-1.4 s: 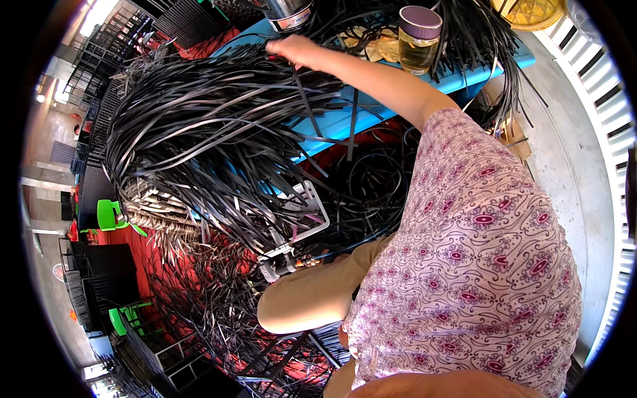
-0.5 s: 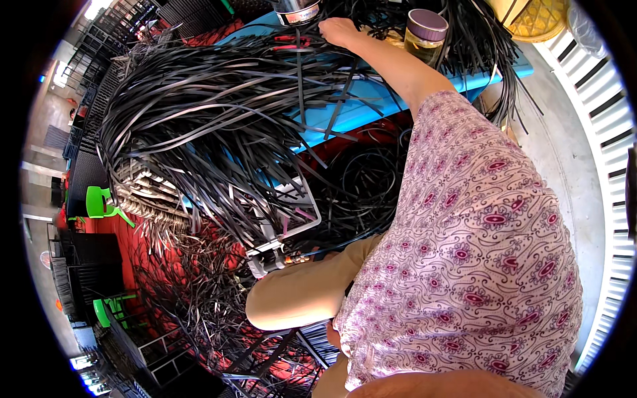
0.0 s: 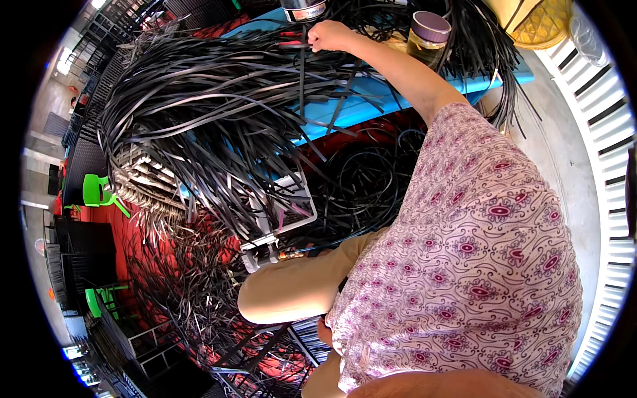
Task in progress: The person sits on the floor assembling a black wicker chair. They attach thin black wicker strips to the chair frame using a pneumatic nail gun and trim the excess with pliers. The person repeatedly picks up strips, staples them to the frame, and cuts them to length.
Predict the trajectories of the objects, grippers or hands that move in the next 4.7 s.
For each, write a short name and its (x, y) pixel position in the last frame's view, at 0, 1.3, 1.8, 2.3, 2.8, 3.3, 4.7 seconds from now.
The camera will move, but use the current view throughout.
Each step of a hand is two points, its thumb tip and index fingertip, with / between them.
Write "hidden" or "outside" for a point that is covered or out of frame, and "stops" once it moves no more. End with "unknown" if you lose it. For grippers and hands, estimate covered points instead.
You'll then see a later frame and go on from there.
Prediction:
black wicker strip: (303, 82) (336, 321) (331, 320) (300, 337) (313, 348) (341, 342) (321, 348)
left hand: (314, 312)/(308, 308) (313, 352)/(312, 350) (314, 350)/(311, 350) (325, 342)/(322, 336) (318, 366)/(315, 362) (316, 362)/(306, 357) (309, 370)/(311, 368)
right hand: (310, 51)/(312, 43) (315, 341)/(315, 337) (305, 340)/(305, 338) (277, 341)/(278, 341) (292, 345)/(305, 346) (310, 352)/(323, 350) (324, 347)/(329, 340)

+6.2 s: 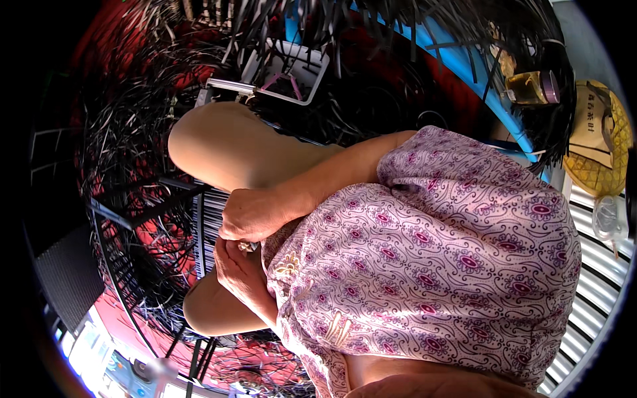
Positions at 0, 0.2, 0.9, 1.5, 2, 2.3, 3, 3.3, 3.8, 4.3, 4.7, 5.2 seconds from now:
pink-handled snips: (282, 82) (282, 82) (282, 82) (279, 100) (158, 287) (187, 297) (142, 224) (122, 225) (120, 215) (123, 213) (127, 152) (260, 100)
black wicker strip: (233, 242) (238, 241) (251, 282) (240, 261) (193, 261) (190, 263) (169, 260) (103, 208) (83, 212) (85, 212) (89, 237) (218, 160)
left hand: (227, 241)/(225, 235) (231, 247)/(236, 240) (230, 271)/(241, 276) (228, 258)/(238, 256) (191, 264)/(201, 255) (193, 269)/(201, 258) (170, 262)/(175, 253) (106, 215)/(111, 207) (87, 218)/(92, 209) (88, 221)/(94, 211) (97, 243)/(103, 230) (217, 162)/(226, 159)
right hand: (236, 237)/(240, 226) (241, 238)/(246, 222) (307, 92)/(312, 87) (325, 84)/(327, 88) (241, 165)/(237, 162) (221, 262)/(206, 247) (174, 230)/(154, 198) (158, 226)/(128, 190) (157, 189)/(129, 170) (149, 178)/(129, 171) (144, 167)/(144, 165) (257, 113)/(257, 124)

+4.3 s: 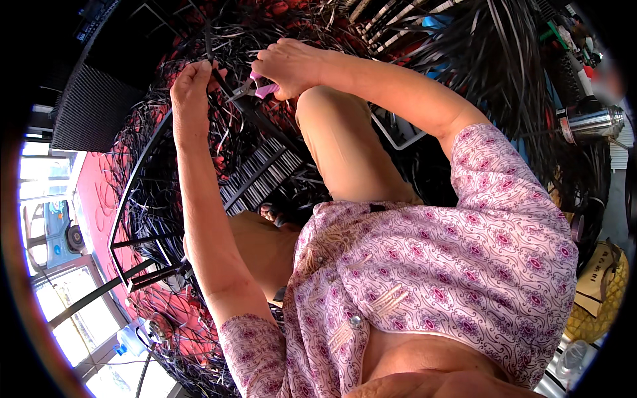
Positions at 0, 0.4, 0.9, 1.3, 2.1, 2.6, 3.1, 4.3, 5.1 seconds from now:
pink-handled snips: (255, 87) (311, 57) (389, 106) (393, 125) (418, 105) (371, 87) (374, 88) (475, 116) (393, 171)
black wicker strip: (210, 55) (210, 67) (352, 126) (335, 129) (315, 123) (333, 140) (309, 123) (374, 103) (380, 109)
left hand: (206, 62)/(216, 64) (212, 77)/(224, 77) (352, 126)/(354, 130) (332, 130)/(338, 134) (314, 109)/(325, 113) (319, 127)/(330, 127) (297, 120)/(305, 125) (371, 104)/(372, 107) (383, 98)/(388, 101)
right hand: (275, 93)/(264, 73) (315, 77)/(300, 78) (393, 121)/(381, 129) (394, 144)/(403, 143) (447, 119)/(393, 137) (377, 104)/(345, 104) (379, 95)/(350, 107) (489, 129)/(451, 119) (387, 161)/(382, 171)

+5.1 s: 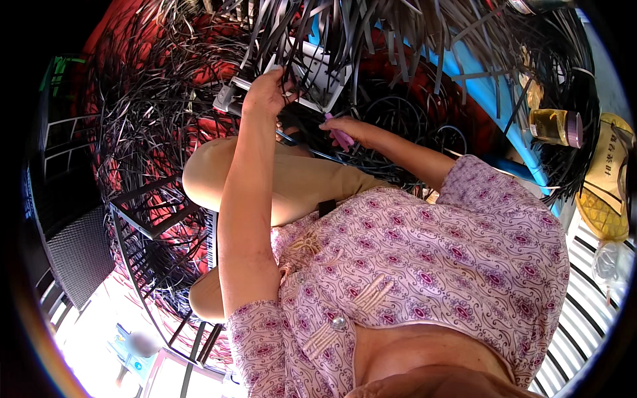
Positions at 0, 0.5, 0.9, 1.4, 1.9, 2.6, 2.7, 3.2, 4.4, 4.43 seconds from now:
pink-handled snips: (335, 130) (331, 120) (315, 88) (304, 99) (318, 89) (318, 89) (318, 89) (320, 89) (211, 243) (211, 247)
black wicker strip: (284, 82) (279, 69) (219, 154) (207, 210) (209, 250) (221, 253) (224, 240) (241, 218) (233, 236) (231, 237)
left hand: (279, 69)/(286, 68) (271, 49)/(279, 51) (195, 131)/(209, 130) (197, 210)/(206, 203) (208, 253)/(212, 247) (219, 251)/(223, 244) (221, 243)/(226, 234) (236, 220)/(244, 213) (229, 244)/(231, 233) (229, 245)/(231, 234)
right hand: (322, 126)/(326, 134) (318, 120)/(336, 129) (309, 98)/(324, 104) (296, 102)/(300, 102) (220, 254)/(208, 244) (239, 187)/(234, 179) (272, 126)/(268, 123) (336, 83)/(340, 75) (249, 246)/(219, 217) (249, 255)/(216, 222)

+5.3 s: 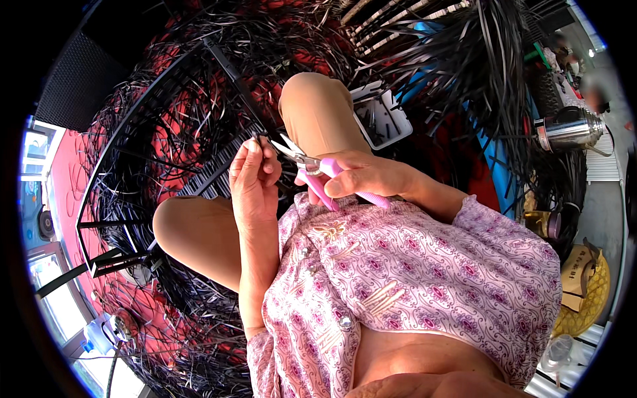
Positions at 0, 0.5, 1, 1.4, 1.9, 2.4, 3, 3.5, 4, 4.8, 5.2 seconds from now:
pink-handled snips: (313, 167) (306, 158) (374, 81) (385, 124) (380, 123) (375, 121) stops
black wicker strip: (258, 140) (276, 145) (283, 147) (265, 141) (271, 135) (277, 141) (279, 150) (284, 138) (286, 136) (283, 140) (280, 157)
left hand: (252, 143)/(263, 143) (269, 146)/(275, 144) (273, 148)/(279, 148) (258, 146)/(264, 144) (264, 140)/(265, 133) (275, 145)/(269, 138) (287, 149)/(279, 140) (284, 150)/(284, 151) (282, 153)/(287, 152) (278, 151)/(287, 153) (271, 150)/(289, 154)
right hand: (323, 187)/(318, 195) (313, 171)/(311, 185) (384, 89)/(349, 98) (378, 111)/(379, 127) (335, 113)/(334, 119) (287, 139)/(284, 145) (290, 127)/(293, 135) (286, 140)/(287, 140) (286, 139)/(289, 141) (283, 138)/(286, 140) (284, 129)/(287, 130)

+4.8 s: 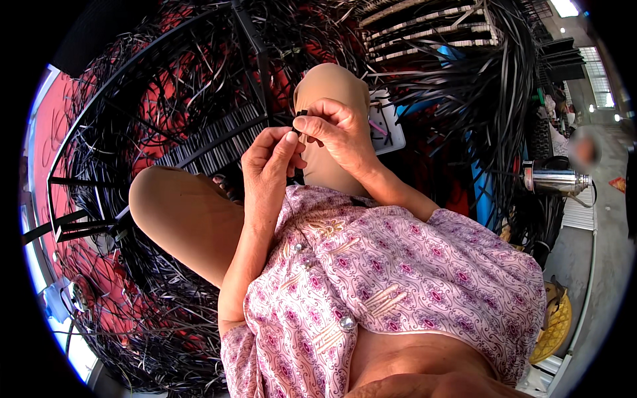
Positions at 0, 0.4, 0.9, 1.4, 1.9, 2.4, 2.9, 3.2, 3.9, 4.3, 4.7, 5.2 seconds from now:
black wicker strip: (298, 123) (291, 140) (280, 127) (291, 97) (252, 50) (254, 64) (255, 72) (251, 64) (255, 82) (257, 80) (256, 82) (254, 87)
black wicker strip: hidden hidden hidden (247, 58) (235, 59) (226, 65) (221, 68) (219, 77) (216, 80) (217, 80) (213, 78) (210, 81)
left hand: (291, 134)/(298, 138) (283, 131)/(299, 139) (268, 125)/(274, 128) (228, 66)/(234, 73) (235, 59)/(234, 62) (210, 58)/(223, 59) (250, 58)/(243, 58) (252, 62)/(242, 60) (253, 57)/(246, 62) (251, 57)/(254, 57) stops
right hand: (299, 121)/(300, 124) (304, 111)/(305, 113) (300, 98)/(301, 99) (312, 60)/(305, 72) (250, 30)/(248, 32) (244, 50)/(248, 39) (246, 44)/(248, 39) (249, 37)/(246, 44) (262, 30)/(251, 42) (275, 17)/(261, 35) (255, 32)/(257, 38) (250, 45)/(253, 39)

